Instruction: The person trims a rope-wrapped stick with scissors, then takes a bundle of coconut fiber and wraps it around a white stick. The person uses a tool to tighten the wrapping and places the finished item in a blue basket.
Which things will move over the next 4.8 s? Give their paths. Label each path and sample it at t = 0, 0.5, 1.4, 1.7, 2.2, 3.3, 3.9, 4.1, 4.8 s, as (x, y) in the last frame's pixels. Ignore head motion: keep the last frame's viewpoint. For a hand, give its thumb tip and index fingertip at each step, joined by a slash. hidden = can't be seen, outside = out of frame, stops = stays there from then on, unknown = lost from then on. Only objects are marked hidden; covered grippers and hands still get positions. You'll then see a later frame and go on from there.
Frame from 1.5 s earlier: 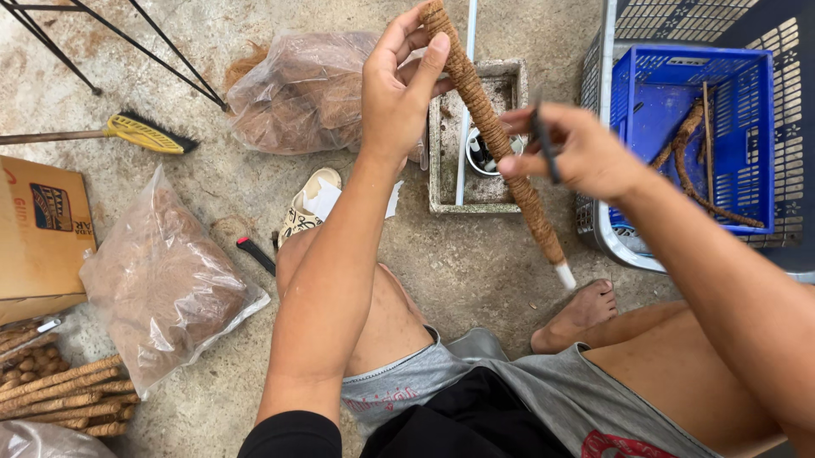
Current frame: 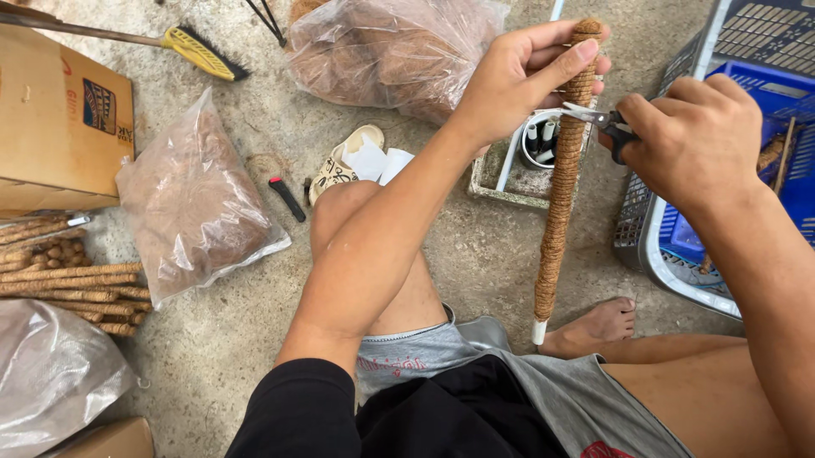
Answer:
coconut fiber wrapped stick: (563, 181) (567, 186) (582, 188) (576, 186) (563, 180) (542, 200) (531, 211) (529, 207) (523, 196)
black-handled scissors: (607, 122) (620, 119) (621, 118) (620, 116) (611, 125) (599, 148) (589, 155) (585, 161) (590, 168)
left hand: (583, 52)/(602, 29) (591, 52)/(603, 40) (595, 61)/(581, 53) (594, 65)/(576, 55) (596, 62)/(581, 47) (598, 71)/(572, 66) (590, 73)/(549, 73) (589, 73)/(549, 72) (578, 64)/(542, 63)
right hand: (632, 132)/(638, 123) (625, 136)/(663, 115) (627, 134)/(662, 107) (646, 131)/(666, 122) (609, 140)/(661, 130) (608, 160)/(639, 129) (614, 168)/(634, 150) (593, 173)/(631, 155) (601, 188)/(629, 162)

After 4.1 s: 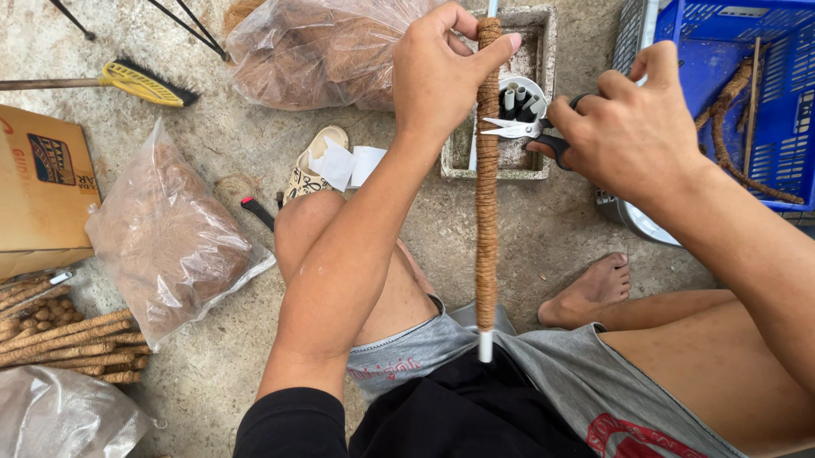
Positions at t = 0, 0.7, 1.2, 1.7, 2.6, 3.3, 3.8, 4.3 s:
coconut fiber wrapped stick: (486, 188) (479, 178) (490, 196) (491, 172) (484, 169) (485, 166) (502, 126) (519, 48)
black-handled scissors: (535, 130) (543, 136) (550, 143) (542, 152) (529, 176) (512, 192) (581, 155) (733, 69)
right hand: (545, 141)/(579, 116) (557, 154)/(580, 123) (573, 160)/(584, 141) (580, 164)/(582, 132) (569, 182)/(562, 144) (557, 186)/(555, 165) (549, 193)/(547, 167) (657, 102)/(671, 63)

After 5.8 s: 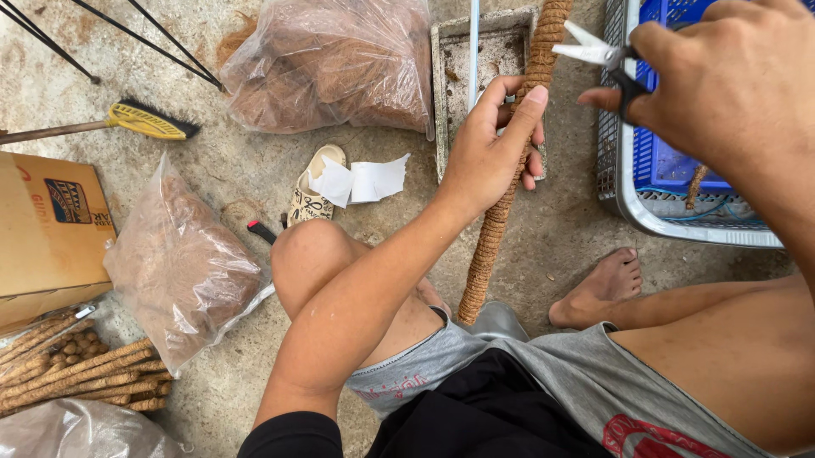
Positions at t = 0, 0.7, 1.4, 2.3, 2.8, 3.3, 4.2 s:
black-handled scissors: (614, 57) (604, 68) (599, 69) (602, 74) (599, 94) (580, 102) (568, 109)
left hand: (541, 96)/(545, 95) (547, 97)/(538, 90) (553, 104)/(533, 93) (536, 106)/(533, 107) (502, 99)/(542, 82) (533, 121)/(539, 71) (536, 126)/(523, 69)
right hand: (595, 104)/(665, 69) (612, 104)/(677, 84) (595, 99)/(652, 83) (593, 112)/(654, 85) (578, 142)/(636, 105) (582, 139)/(632, 114) (565, 144)/(621, 124)

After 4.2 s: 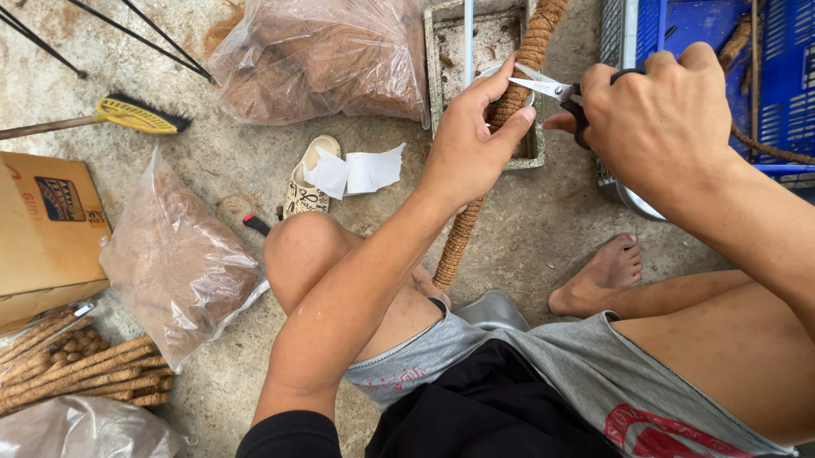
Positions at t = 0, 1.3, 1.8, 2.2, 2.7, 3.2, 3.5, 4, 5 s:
coconut fiber wrapped stick: (504, 117) (508, 113) (497, 91) (446, 49) (463, 77) (504, 124) (496, 129) (484, 159) (517, 159)
black-handled scissors: (567, 93) (572, 94) (582, 84) (667, 43) (572, 161) (576, 182) (580, 188) (568, 192) (523, 183)
left hand: (533, 112)/(520, 52) (534, 118)/(504, 34) (518, 86)/(490, 32) (457, 23)/(460, 30) (474, 36)/(468, 47) (523, 114)/(511, 129) (525, 119)/(507, 138) (510, 137)/(504, 146) (511, 113)/(528, 116)
right hand: (563, 130)/(622, 107) (566, 128)/(626, 106) (568, 112)/(632, 100) (661, 24)/(653, 57) (541, 150)/(545, 169) (551, 180)/(559, 193) (553, 190)/(561, 201) (546, 195)/(555, 206) (493, 195)/(515, 214)

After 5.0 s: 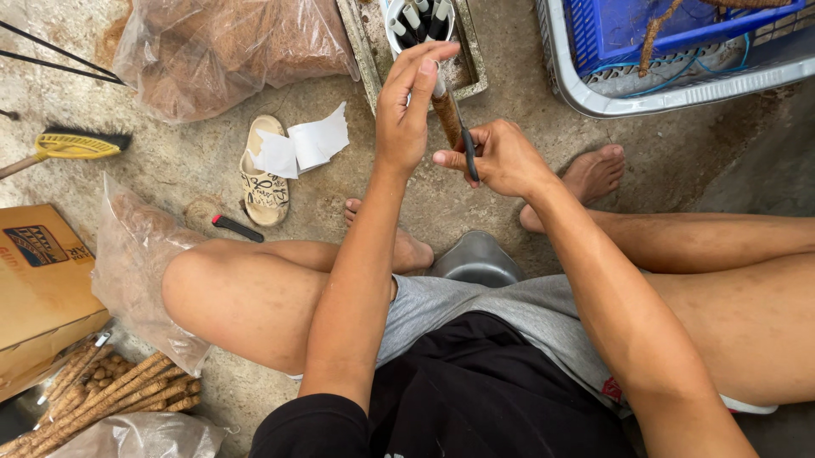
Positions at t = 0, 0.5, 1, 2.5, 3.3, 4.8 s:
black-handled scissors: (466, 137) (462, 138) (463, 143) (473, 152) (480, 150) (479, 149)
left hand: (420, 66)/(447, 60) (404, 75)/(414, 105) (415, 86)/(415, 121) (414, 84)/(416, 127) (409, 87)/(408, 129) (404, 86)/(410, 108)
right hand: (435, 161)/(467, 174) (435, 168)/(464, 170) (434, 178)/(487, 180) (445, 180)/(490, 188) (454, 181)/(501, 186) (446, 165)/(484, 185)

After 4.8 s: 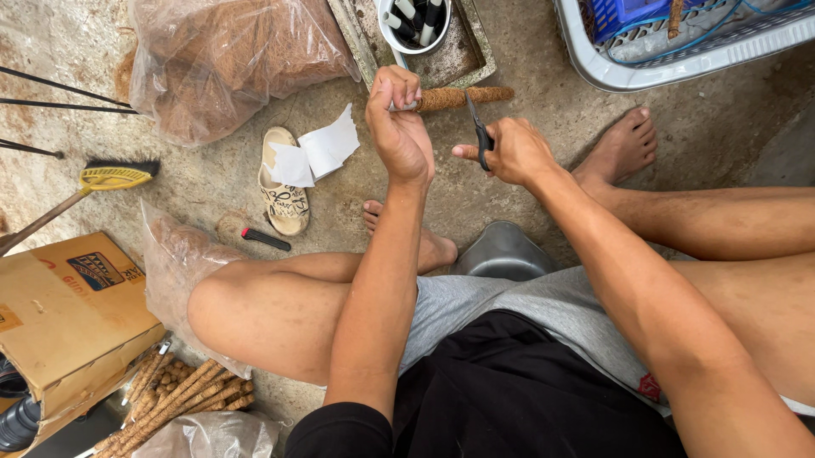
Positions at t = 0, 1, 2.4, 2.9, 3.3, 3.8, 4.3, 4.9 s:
coconut fiber wrapped stick: (448, 98) (449, 111) (454, 116) (456, 114) (455, 115) (442, 109) stops
black-handled scissors: (481, 132) (492, 129) (515, 128) (521, 135) (523, 140) (514, 134) (507, 129) (497, 125)
left hand: (383, 85)/(395, 106) (374, 86)/(393, 131) (390, 101)/(395, 144) (390, 98)/(396, 140) (386, 95)/(393, 137) (343, 95)/(366, 124) (339, 101)/(352, 113) (346, 95)/(357, 114)
right hand: (448, 155)/(492, 169) (463, 156)/(506, 167) (492, 155)/(530, 159) (496, 158)/(532, 165) (498, 157)/(530, 167) (486, 143)/(513, 166) (478, 138)/(502, 159) (470, 141)/(500, 160)

